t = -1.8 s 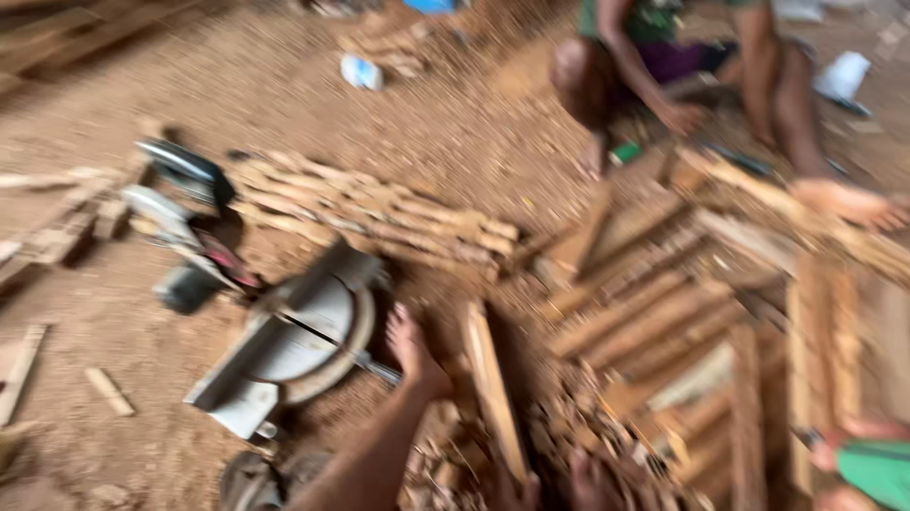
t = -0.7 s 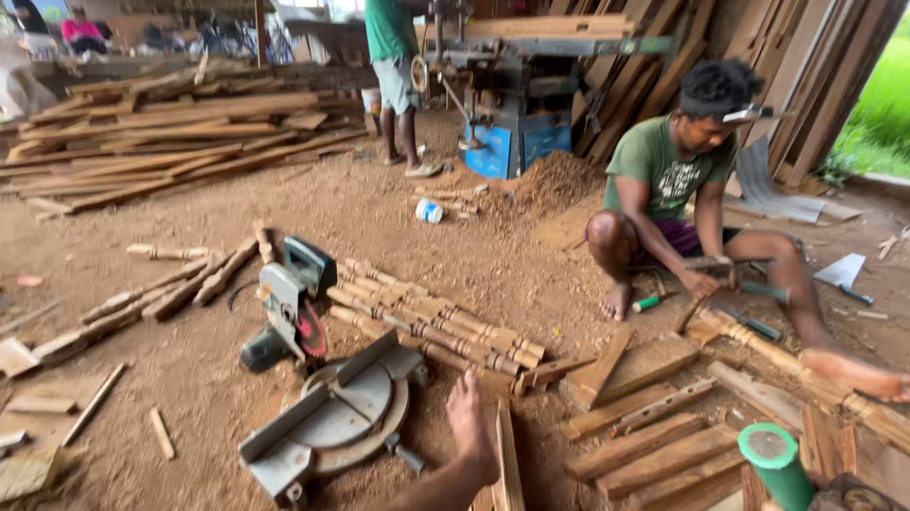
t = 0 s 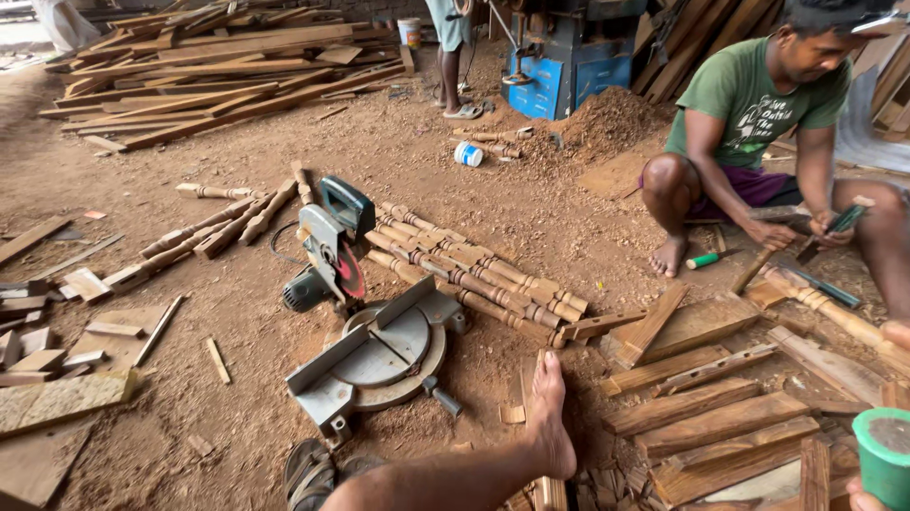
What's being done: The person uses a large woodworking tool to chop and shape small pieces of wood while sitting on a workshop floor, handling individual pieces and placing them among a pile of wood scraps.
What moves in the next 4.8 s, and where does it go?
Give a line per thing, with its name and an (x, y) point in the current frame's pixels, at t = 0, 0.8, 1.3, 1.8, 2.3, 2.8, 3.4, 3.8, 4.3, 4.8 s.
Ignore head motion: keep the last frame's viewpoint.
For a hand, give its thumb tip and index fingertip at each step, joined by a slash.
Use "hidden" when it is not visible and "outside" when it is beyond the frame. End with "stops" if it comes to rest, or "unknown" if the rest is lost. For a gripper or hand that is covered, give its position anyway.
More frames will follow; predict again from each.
green-handled chisel: (886, 451) (601, 407) (587, 435) (604, 458) (591, 454) (574, 451) (577, 458) (576, 464) (590, 458) (595, 460)
steel adze with dark handle: (856, 489) outside (863, 467) (867, 463) (846, 462) (624, 440) (663, 449) (643, 450) (693, 480) (759, 445)
left hand: (570, 436)/(544, 385) (637, 448)/(620, 405) (618, 457)/(608, 437) (623, 489)/(619, 470) (609, 486)/(607, 467) (599, 492)/(606, 461) (597, 495)/(606, 471) (600, 502)/(610, 472) (615, 490)/(612, 471) (614, 491)/(610, 472)
right hand: (806, 433)/(808, 427) (699, 488)/(715, 485) (759, 459)/(784, 463) (763, 460)/(790, 462) (724, 454)/(747, 462) (630, 456)/(633, 441) (622, 455)/(630, 441) (630, 465)/(620, 445) (656, 431)/(661, 431) (670, 437)/(682, 420)

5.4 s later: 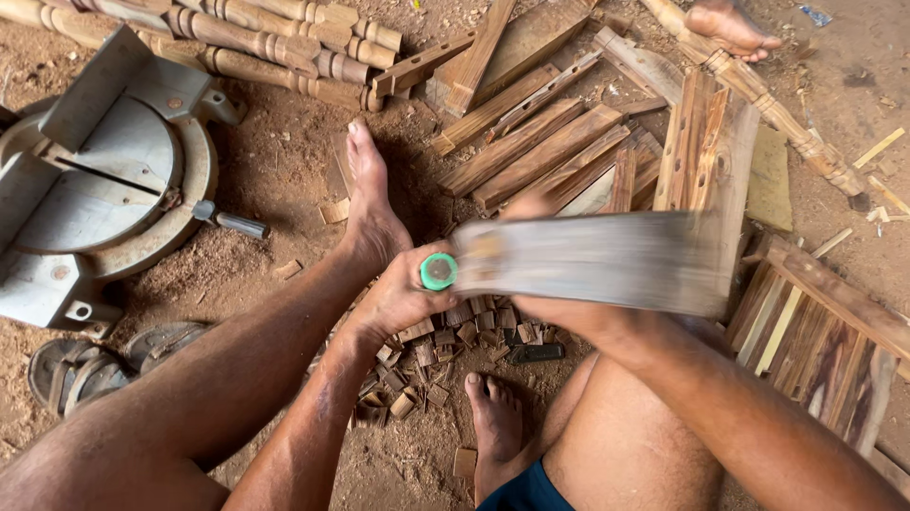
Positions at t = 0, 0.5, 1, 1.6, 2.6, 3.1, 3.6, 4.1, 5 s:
green-handled chisel: (438, 271) (425, 282) (424, 286) (449, 275) (452, 277) (443, 269) (443, 270) (429, 275) (438, 286)
steel adze with dark handle: (590, 261) (473, 259) (484, 256) (559, 205) (578, 203) (575, 214) (597, 234) (475, 247) (481, 242)
left hand: (467, 301)/(463, 277) (462, 307)/(466, 272) (456, 307)/(460, 279) (485, 306)/(474, 287) (479, 298)/(469, 279) (470, 295)/(457, 281) (465, 298)/(466, 272) (458, 299)/(468, 270) (467, 316)/(473, 288)
right hand: (495, 253)/(509, 227) (492, 279)/(498, 260) (496, 272)/(489, 265) (513, 249)/(520, 236) (517, 250)/(524, 231) (505, 252)/(512, 231) (522, 207)/(498, 207) (497, 267)/(502, 260) (514, 272)/(515, 270)

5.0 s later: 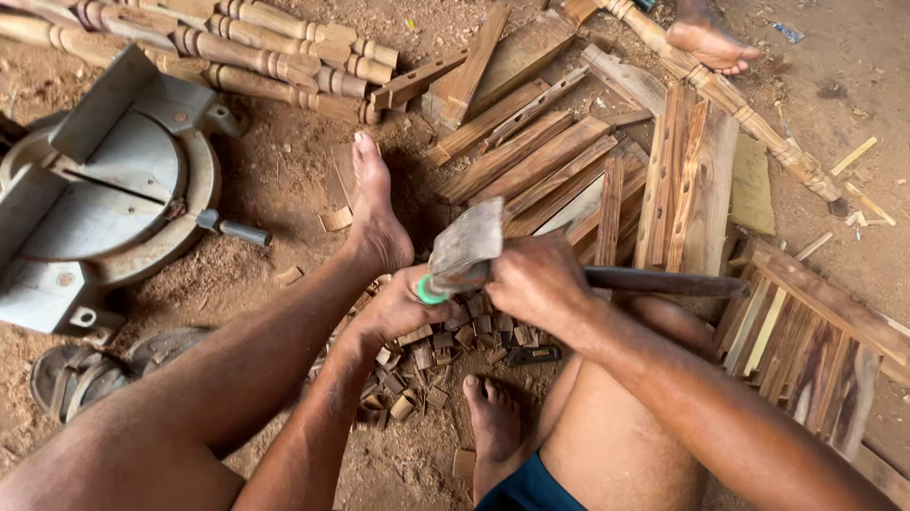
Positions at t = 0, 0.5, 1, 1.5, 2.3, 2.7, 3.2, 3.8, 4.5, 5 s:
green-handled chisel: (429, 291) (451, 284) (446, 282) (441, 274) (436, 276) (430, 281) (427, 281) (419, 287) (412, 291) (379, 270)
steel adze with dark handle: (469, 247) (557, 210) (546, 215) (537, 224) (531, 236) (521, 248) (528, 252) (506, 257) (459, 263) (506, 263)
left hand: (459, 319)/(463, 292) (480, 310)/(469, 290) (473, 306)/(463, 288) (467, 302)/(462, 280) (462, 303)/(461, 277) (459, 308)/(463, 274) (451, 312)/(455, 282) (443, 315)/(449, 286) (446, 313)/(447, 285) (426, 264)/(406, 247)
right hand: (503, 275)/(504, 273) (502, 256)/(511, 234) (498, 260)/(504, 236) (498, 271)/(502, 249) (483, 272)/(488, 255) (486, 262)/(481, 243) (485, 271)/(478, 254) (489, 250)/(495, 240) (492, 280)/(493, 274) (496, 234)/(520, 231)

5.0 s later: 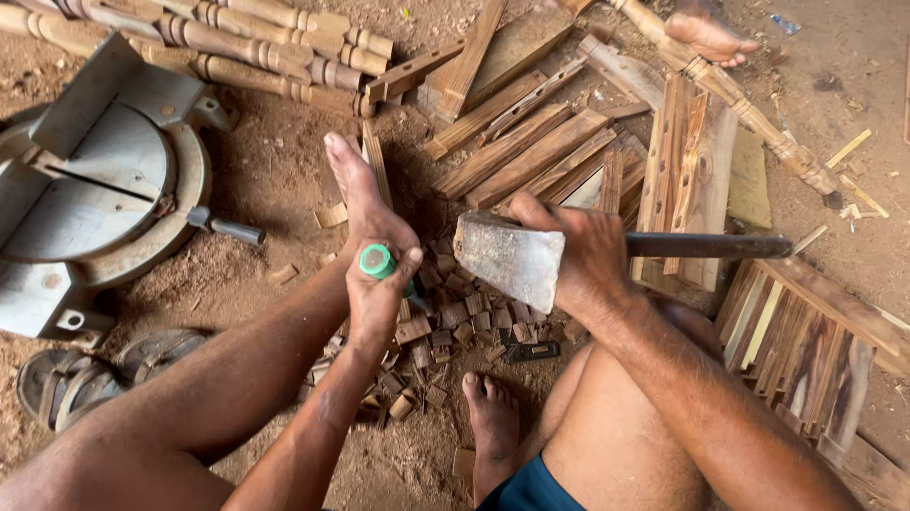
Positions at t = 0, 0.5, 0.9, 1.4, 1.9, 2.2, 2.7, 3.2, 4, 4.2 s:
green-handled chisel: (380, 264) (347, 292) (350, 323) (359, 323) (389, 300) (377, 301) (372, 315) (357, 314) (369, 313) (385, 312)
steel adze with dark handle: (512, 260) (601, 198) (619, 183) (602, 194) (579, 298) (501, 273) (514, 307) (580, 229) (552, 252) (551, 298)
left hand: (428, 259)/(408, 241) (396, 302)/(373, 267) (396, 327)/(381, 319) (399, 334)/(387, 322) (421, 320)/(417, 299) (418, 324)/(422, 292) (402, 327)/(397, 310) (397, 327)/(384, 313) (405, 329)/(398, 314) (418, 331)/(412, 310)
right hand: (502, 229)/(527, 227) (507, 233)/(518, 211) (511, 226)/(522, 212) (506, 238)/(512, 221) (471, 277)/(469, 249) (456, 272)/(453, 238) (458, 287)/(475, 276) (498, 275)/(503, 253) (479, 285)/(490, 258) (454, 282)/(465, 267)

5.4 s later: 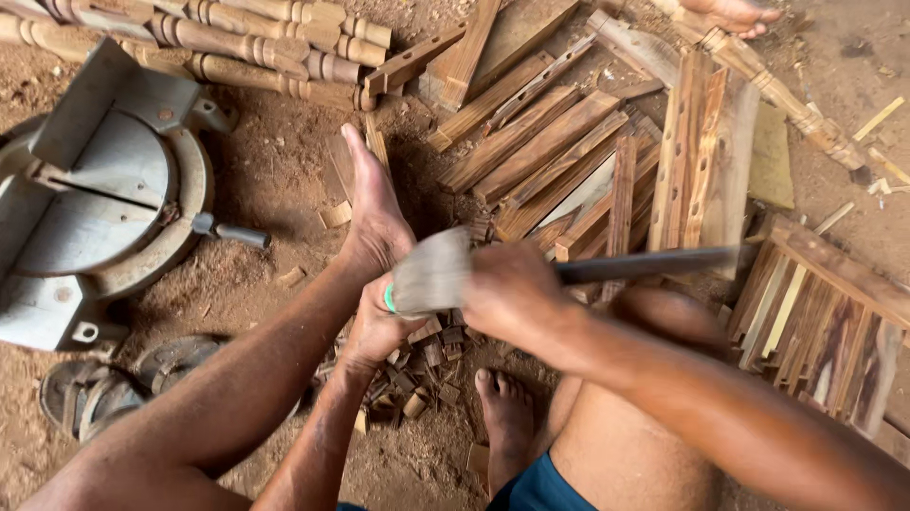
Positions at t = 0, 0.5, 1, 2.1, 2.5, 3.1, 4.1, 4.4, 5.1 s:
green-handled chisel: (390, 298) (366, 305) (386, 306) (386, 307) (382, 313) (363, 319) (375, 310) (368, 306) hidden
steel adze with dark handle: (435, 273) (532, 256) (516, 265) (415, 291) (432, 292) (534, 241) (496, 283) (485, 300) (420, 305)
left hand: (432, 316)/(431, 287) (402, 316)/(391, 302) (420, 320)/(415, 301) (436, 321)/(428, 291) (418, 327)/(413, 299) (403, 327)/(389, 314) (414, 318)/(409, 299) (425, 313)/(417, 292) (430, 325)/(426, 299)
right hand: (469, 279)/(459, 254) (478, 254)/(486, 243) (481, 270)/(479, 253) (460, 295)/(462, 277) (473, 284)/(480, 269) (484, 254)/(490, 243) (452, 285)/(465, 268) (435, 303)/(455, 285) (450, 301)/(466, 288)

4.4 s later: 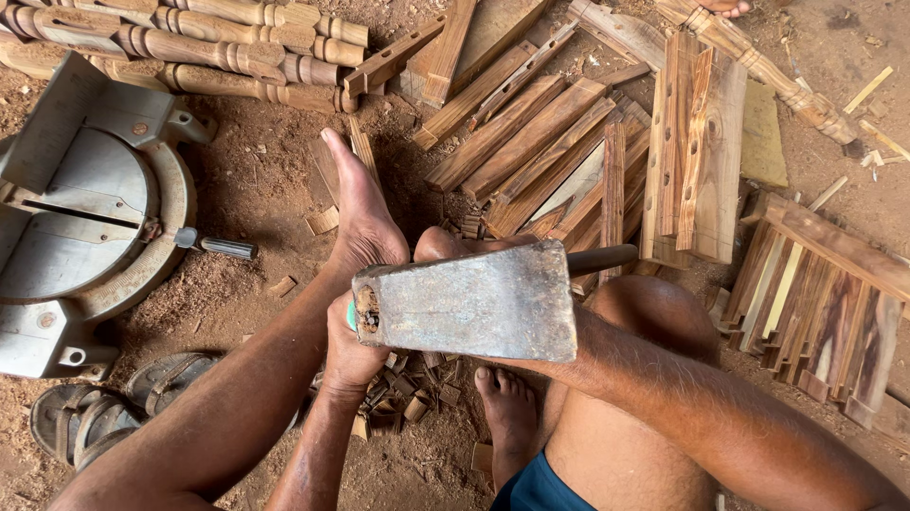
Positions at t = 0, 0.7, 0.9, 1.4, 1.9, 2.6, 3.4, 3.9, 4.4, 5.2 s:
steel adze with dark handle: (466, 302) (401, 312) (471, 334) (420, 311) (397, 316) (614, 151) (577, 162) (492, 260) (425, 307) (570, 307)
left hand: (410, 317)/(401, 296) (417, 329)/(411, 303) (409, 318)/(408, 303) (425, 323)/(418, 300) (420, 320)/(414, 302) (389, 333)/(375, 321) (388, 327)/(377, 312) (409, 322)/(399, 307) (431, 324)/(421, 298) (405, 323)/(397, 307)
right hand: (415, 310)/(435, 290) (432, 305)/(447, 291) (420, 315)/(441, 296) (447, 302)/(442, 272) (461, 300)/(446, 281) (506, 209)/(528, 207) (483, 228)/(496, 213) (441, 284)/(440, 260) (446, 303)/(446, 291) (471, 272)/(493, 246)

